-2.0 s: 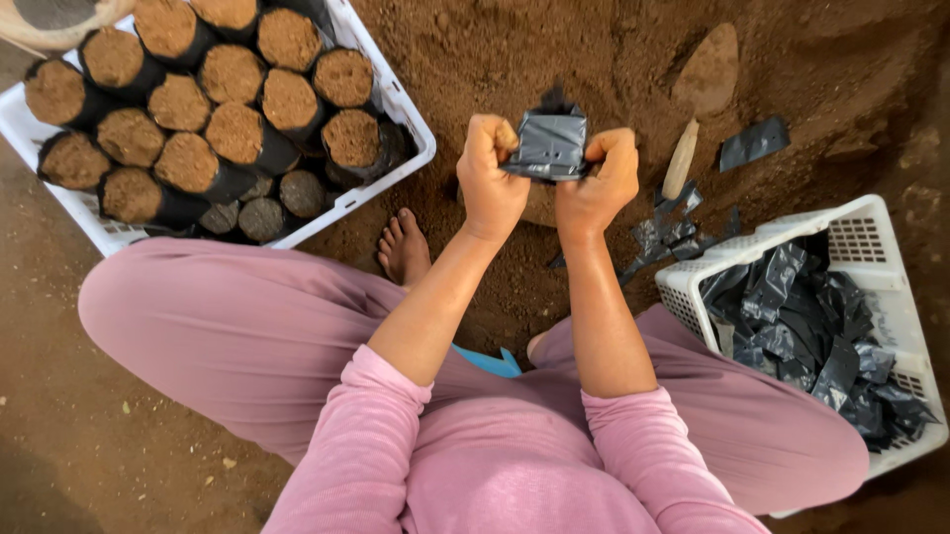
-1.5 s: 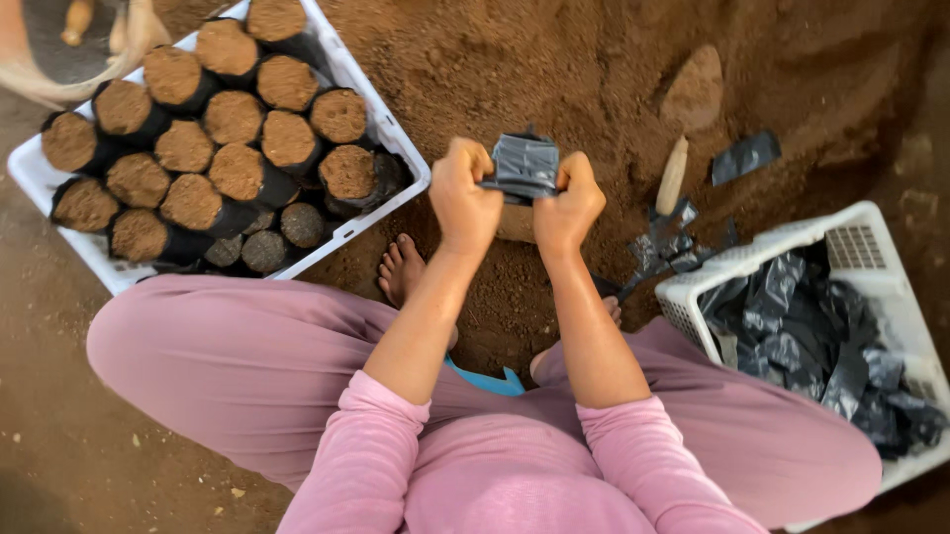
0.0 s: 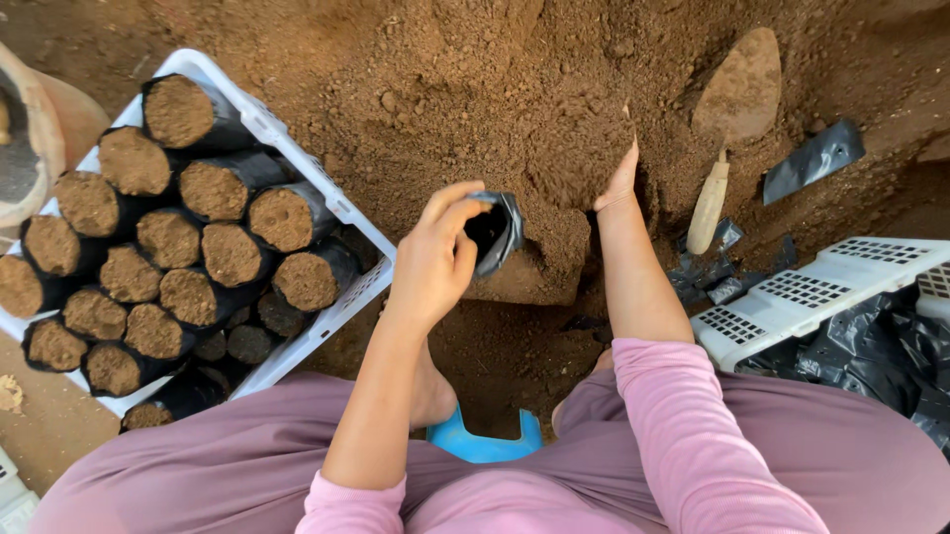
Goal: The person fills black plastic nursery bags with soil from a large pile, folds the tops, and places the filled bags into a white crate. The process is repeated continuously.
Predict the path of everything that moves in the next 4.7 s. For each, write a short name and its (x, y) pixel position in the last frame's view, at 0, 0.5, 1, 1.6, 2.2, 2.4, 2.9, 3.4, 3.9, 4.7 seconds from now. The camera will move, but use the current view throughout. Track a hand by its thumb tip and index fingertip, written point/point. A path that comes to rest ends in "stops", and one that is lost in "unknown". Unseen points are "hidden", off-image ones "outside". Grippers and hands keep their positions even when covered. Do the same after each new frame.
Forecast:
black plastic nursery bag: (491, 233) (520, 150) (522, 135) (503, 224) (500, 225) (500, 224) (494, 219) (526, 222) (552, 230) (560, 231)
left hand: (460, 239)/(480, 210) (490, 174)/(499, 136) (488, 180)/(502, 137) (474, 254)/(495, 220) (464, 233)/(486, 212) (465, 235)/(478, 209) (464, 232)/(486, 196) (453, 210)/(481, 198) (462, 229)/(506, 207) (450, 233)/(519, 211)
right hand: (636, 120)/(588, 110) (614, 91)/(580, 77) (559, 138)/(543, 113) (515, 194)/(516, 149) (540, 155)/(524, 161) (497, 161)/(495, 170) (491, 260)/(485, 240) (506, 244)/(505, 243) (537, 253)/(531, 245) (536, 258)/(533, 247)

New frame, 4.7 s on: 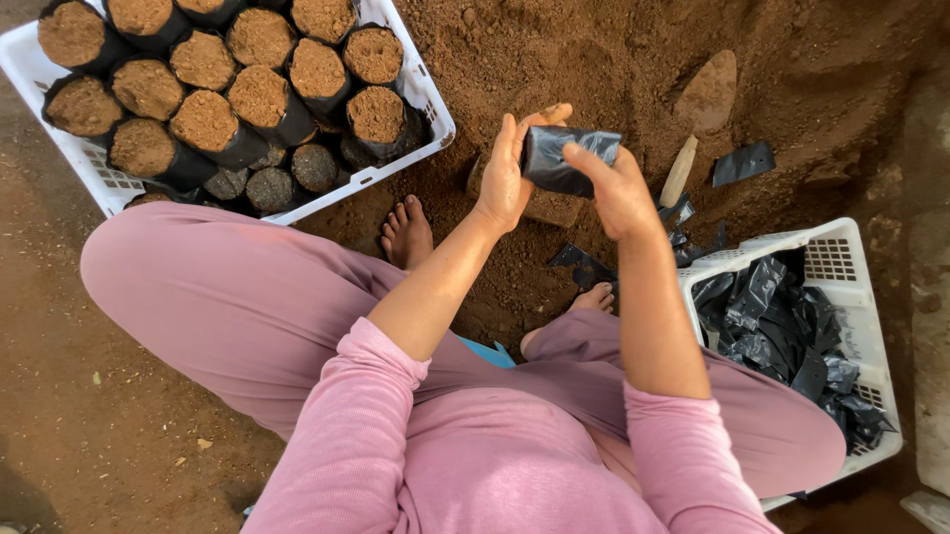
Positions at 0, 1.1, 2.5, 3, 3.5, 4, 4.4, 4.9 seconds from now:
black plastic nursery bag: (570, 160) (588, 187) (594, 213) (529, 179) (529, 173) (542, 159) stops
left hand: (504, 111)/(562, 110) (531, 133)/(584, 143) (525, 124)/(520, 120) (492, 37)/(477, 9) (559, 48)/(531, 49) (552, 147)/(555, 139) (538, 144)/(574, 128) (547, 146)/(562, 127)
right hand: (574, 148)/(567, 145) (604, 164)/(599, 165) (621, 194)/(632, 205) (544, 122)/(556, 125) (574, 57)/(561, 59) (672, 126)/(642, 111) (671, 117)/(641, 102) (653, 81)/(622, 75)

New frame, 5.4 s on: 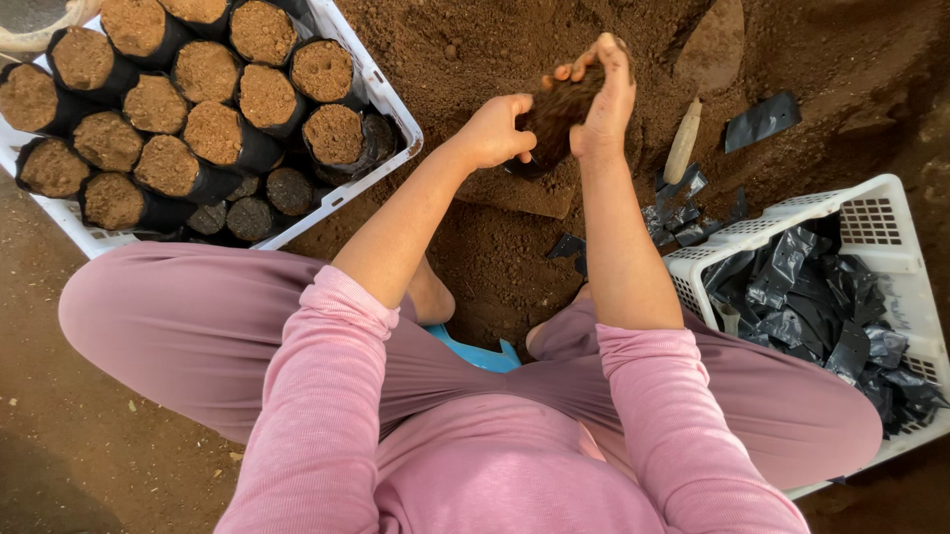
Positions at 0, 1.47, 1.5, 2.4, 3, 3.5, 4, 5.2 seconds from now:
left hand: (527, 141)/(531, 107) (512, 149)/(515, 105) (513, 146)/(512, 100) (509, 152)/(490, 165) (520, 159)/(518, 193) (523, 165)/(517, 189) (506, 130)/(497, 133) (523, 119)/(516, 113)
right hand: (608, 40)/(593, 64) (549, 192)/(562, 170) (546, 194)/(558, 164) (537, 202)/(536, 151) (542, 189)/(533, 151) (536, 195)/(545, 183) (548, 140)/(560, 152) (560, 61)/(575, 68)

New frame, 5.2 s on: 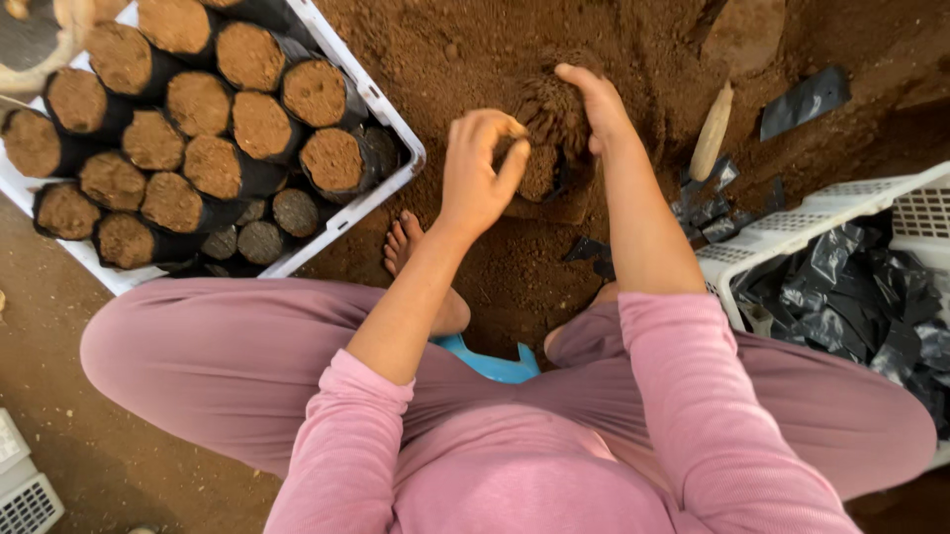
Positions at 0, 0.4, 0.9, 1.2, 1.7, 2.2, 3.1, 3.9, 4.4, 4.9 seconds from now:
black plastic nursery bag: (534, 168) (539, 167) (508, 182) (502, 181) (517, 176) (513, 168) (340, 205) (298, 192) stops
left hand: (522, 145)/(514, 139) (520, 176)/(529, 146) (457, 151)/(459, 143) (496, 170)/(482, 177) (494, 165)/(486, 163) (487, 158)/(480, 162) (302, 215)/(303, 218) (277, 207)/(285, 217) (265, 198)/(281, 206) (255, 205)/(276, 207)
right hand: (561, 73)/(579, 75) (612, 67)/(590, 80) (545, 105)/(544, 123) (513, 159)/(533, 178) (546, 169)/(557, 183) (539, 165)/(553, 179) (374, 182)/(375, 176) (295, 169)/(317, 163) (320, 239)/(322, 226) (311, 227)/(330, 223)

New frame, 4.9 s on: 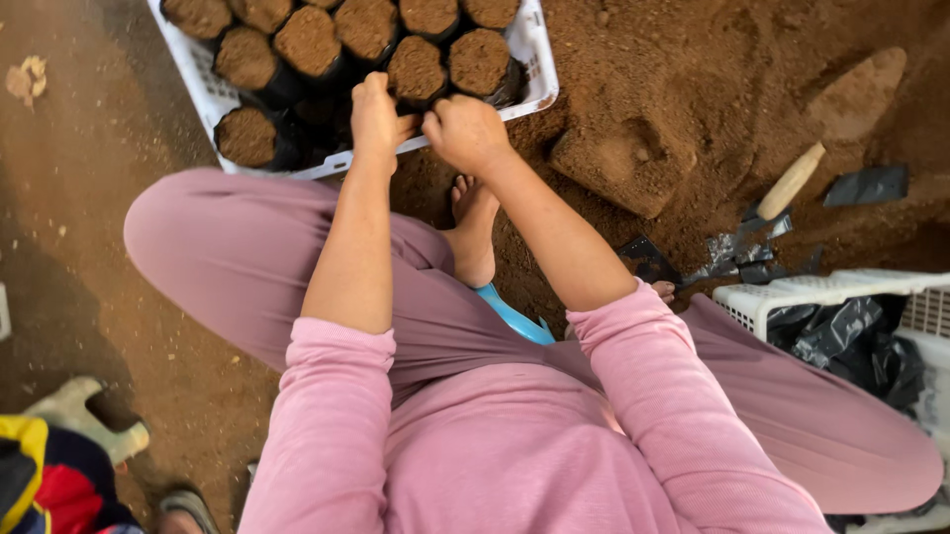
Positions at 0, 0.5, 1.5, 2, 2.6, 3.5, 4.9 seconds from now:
black plastic nursery bag: hidden hidden (764, 179) (794, 157) (766, 159) (743, 131) (737, 125)
black plastic nursery bag: hidden hidden (716, 195) (765, 216) (765, 216) hidden hidden
left hand: (373, 74)/(385, 87) (558, 86)/(560, 74) (663, 216)/(660, 206) (724, 167)/(719, 156) (753, 157)/(734, 149) (710, 125)/(696, 118) (713, 109)/(699, 91)
right hand: (423, 118)/(439, 122) (751, 167)/(752, 168) (741, 194)/(739, 203) (851, 171)/(844, 160) (778, 154)/(777, 171) (760, 143)/(789, 160) (770, 128)/(800, 136)

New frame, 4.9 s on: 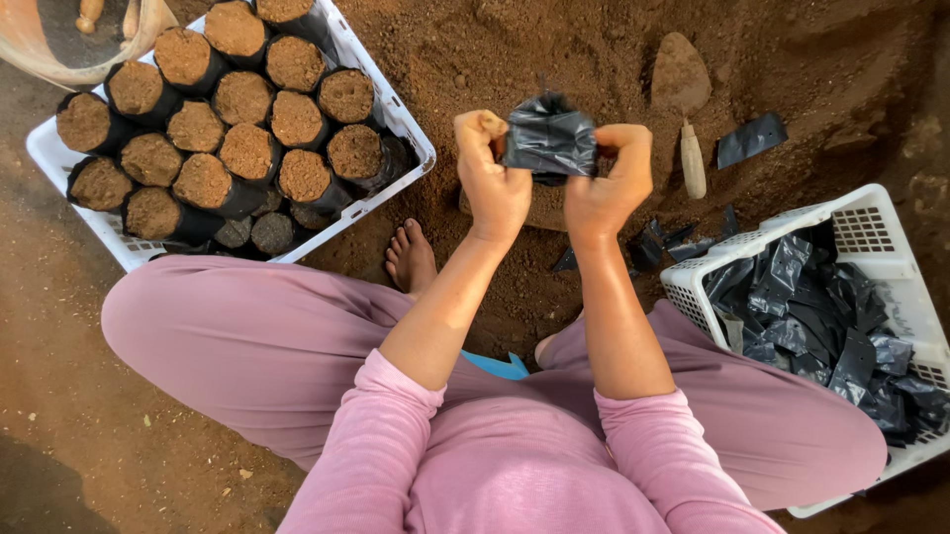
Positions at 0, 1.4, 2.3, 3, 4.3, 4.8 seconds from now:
black plastic nursery bag: (551, 141) (523, 174) (519, 199) (538, 141) (523, 157) (529, 157)
left hand: (530, 134)/(506, 126) (505, 170)/(505, 150) (493, 189)/(516, 186) (513, 139)/(537, 116) (512, 161)/(515, 127) (522, 138)/(512, 138)
right hand: (579, 135)/(602, 135) (521, 184)/(543, 180) (666, 109)/(652, 116) (641, 61)/(629, 74) (533, 192)/(534, 184) (519, 197)/(526, 187)

